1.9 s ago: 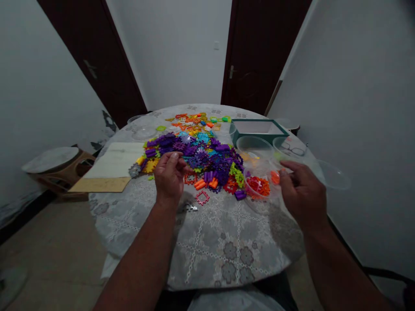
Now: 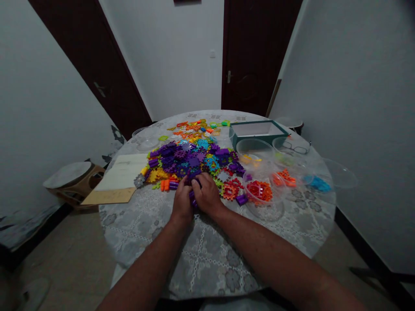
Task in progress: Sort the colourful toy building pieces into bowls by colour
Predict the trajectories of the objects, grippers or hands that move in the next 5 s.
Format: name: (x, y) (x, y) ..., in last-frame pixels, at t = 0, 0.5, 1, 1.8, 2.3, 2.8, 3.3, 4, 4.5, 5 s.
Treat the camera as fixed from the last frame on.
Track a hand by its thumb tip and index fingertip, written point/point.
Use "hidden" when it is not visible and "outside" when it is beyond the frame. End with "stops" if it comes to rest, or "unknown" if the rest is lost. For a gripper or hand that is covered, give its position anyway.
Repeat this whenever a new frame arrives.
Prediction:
handful of mostly purple pieces: (193, 188) (200, 182) (199, 180) (193, 191) (195, 189) (190, 185) (196, 188) (201, 193) stops
lime green square gear piece: hidden hidden hidden hidden hidden (204, 174) (255, 171) (277, 156) stops
lime green square gear piece: hidden hidden hidden (195, 170) (198, 168) (191, 162) (201, 167) (198, 174) (213, 177) (286, 141)
left hand: (194, 184)/(191, 176) (207, 176)/(203, 176) unknown
right hand: (195, 180)/(192, 182) (212, 171)/(200, 171) (201, 177)/(193, 174) (218, 163)/(212, 161) (205, 170)/(204, 169) (208, 168)/(209, 165) (263, 170)/(260, 167) (278, 150)/(272, 143) (223, 181)/(214, 178) (293, 145)/(287, 142)

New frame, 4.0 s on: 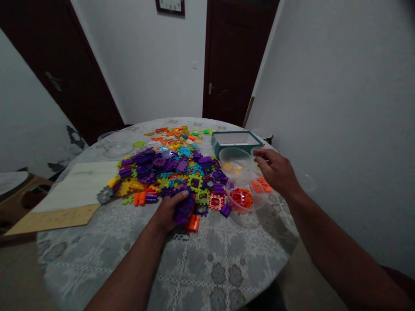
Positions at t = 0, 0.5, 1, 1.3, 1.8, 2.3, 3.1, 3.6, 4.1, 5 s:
handful of mostly purple pieces: (184, 206) (183, 209) (186, 208) (185, 209) (184, 213) (184, 210) (184, 213) (183, 212) (183, 211) (181, 216)
lime green square gear piece: (181, 185) (198, 188) (263, 151) hidden hidden hidden hidden hidden hidden hidden
small purple piece: hidden hidden hidden hidden hidden (217, 178) (230, 147) (230, 147) hidden hidden
purple square gear piece: hidden hidden hidden hidden hidden hidden hidden (182, 199) (228, 140) (229, 147)
left hand: (189, 194)/(187, 193) (191, 196)/(191, 195) (192, 196)/(195, 189) (193, 197)/(195, 189) (193, 199)/(195, 192) (192, 196)/(196, 188) (191, 192)/(194, 189) (183, 184)/(194, 188) (188, 187)/(193, 188) (182, 183)/(188, 192)
right hand: (257, 159)/(253, 153) (208, 191)/(199, 189) (268, 155)/(263, 152) (263, 157)/(257, 152) (203, 198)/(192, 194) (223, 179)/(215, 177) (198, 208)/(189, 196) (200, 198)/(195, 199) (229, 146)/(232, 149) (192, 205)/(183, 202)

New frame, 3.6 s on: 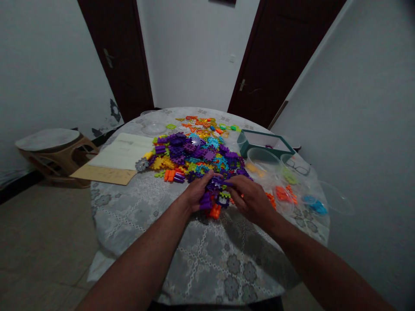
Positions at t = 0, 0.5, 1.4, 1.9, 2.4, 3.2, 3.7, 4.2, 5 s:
purple square gear piece: (220, 183) (267, 138) (269, 145) hidden hidden hidden hidden hidden hidden
flat purple gear piece: hidden hidden (214, 188) (264, 138) hidden hidden hidden hidden hidden
purple ridged piece: hidden (207, 200) (206, 203) (204, 201) (205, 202) (218, 192) (251, 164) (274, 143) hidden
flat purple gear piece: hidden hidden hidden hidden hidden hidden hidden (218, 192) (272, 135)
orange ridged piece: hidden hidden hidden hidden (205, 191) (206, 193) (207, 197) (207, 208) (208, 199)
left hand: (215, 171)/(221, 177) (218, 175)/(220, 177) (214, 169)/(214, 179) (209, 166)/(215, 174) (207, 164)/(213, 172) (213, 168)/(215, 173) (207, 166)/(220, 177) (218, 176)/(224, 195) (224, 187)/(226, 180)
right hand: (230, 188)/(225, 187) (263, 145)/(266, 149) (220, 192)/(211, 187) (265, 146)/(264, 139) (208, 225)/(196, 216) (220, 210)/(212, 206) (264, 143)/(262, 134) (219, 189)/(210, 180) (269, 145)/(267, 138)

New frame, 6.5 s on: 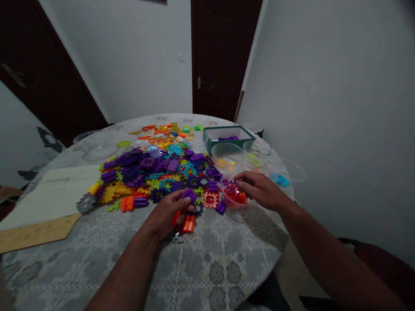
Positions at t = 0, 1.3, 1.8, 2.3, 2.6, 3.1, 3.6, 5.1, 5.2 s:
handful of mostly purple pieces: (184, 207) (181, 217) hidden hidden hidden hidden hidden hidden hidden
light purple gear piece: (189, 196) (194, 204) (225, 132) hidden hidden hidden hidden hidden hidden
orange ridged piece: (176, 217) (179, 220) (175, 206) (178, 208) (197, 202) hidden hidden hidden hidden
left hand: (194, 198)/(193, 195) (188, 192)/(192, 203) (168, 189)/(181, 185) (167, 187)/(183, 182) (166, 187)/(183, 181) (181, 195)/(182, 187) (187, 199)/(188, 192) (176, 195)/(178, 191) (175, 195)/(178, 191)
right hand: (239, 183)/(234, 182) (200, 205)/(196, 203) (227, 140)/(225, 131) (182, 217)/(174, 203) (201, 206)/(194, 199) (255, 168)/(252, 161) (214, 218)/(206, 211) (194, 180)/(201, 167) (195, 178)/(205, 167)

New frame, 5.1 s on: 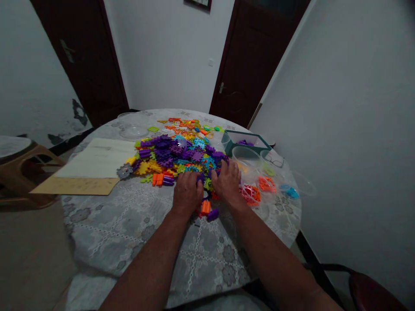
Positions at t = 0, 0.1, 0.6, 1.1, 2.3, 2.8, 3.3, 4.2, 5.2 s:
clear bowl of red pieces: (251, 194) (251, 194) (251, 194) (251, 194) (245, 186) stops
handful of purple and green pieces: hidden hidden hidden hidden (199, 200) (205, 197) (199, 194) (193, 190) (198, 190)
left hand: (199, 181)/(202, 178) (199, 181)/(201, 178) (199, 182)/(202, 178) (195, 179)/(198, 176) (209, 238)/(205, 202) (207, 223)/(194, 190) (202, 201)/(192, 187) unknown
right hand: (215, 172)/(222, 162) (215, 171)/(225, 163) (217, 173)/(224, 169) (198, 191)/(198, 184) (254, 198)/(248, 193) (224, 219)/(225, 198) (209, 200)/(206, 186) (205, 186)/(197, 183) (203, 187)/(198, 180)

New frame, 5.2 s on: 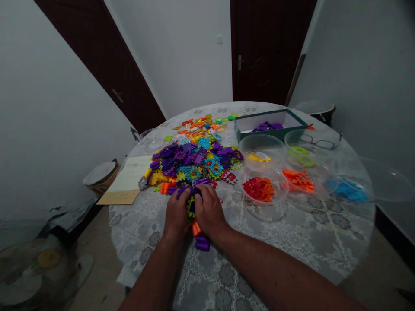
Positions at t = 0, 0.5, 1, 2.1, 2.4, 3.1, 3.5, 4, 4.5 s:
handful of purple and green pieces: (193, 200) (194, 200) (199, 200) (189, 195) (186, 195) (188, 184) (183, 185) (185, 185) (187, 187)
purple building piece: hidden hidden hidden hidden hidden (206, 177) (203, 185) (206, 205) (261, 119)
left hand: (190, 188)/(191, 188) (194, 190)/(195, 189) (199, 184)/(198, 183) (182, 179)/(184, 172) (179, 179)/(181, 171) (179, 178)/(179, 172) (178, 177)/(178, 172) (183, 177)/(183, 172) (184, 178)/(184, 172)
right hand: (198, 195)/(194, 187) (201, 193)/(196, 184) (206, 188)/(200, 181) (188, 173)/(185, 173) (184, 173)/(181, 171) (205, 161)/(206, 162) (204, 187)/(203, 174) (202, 207)/(204, 206) (255, 125)/(260, 114)

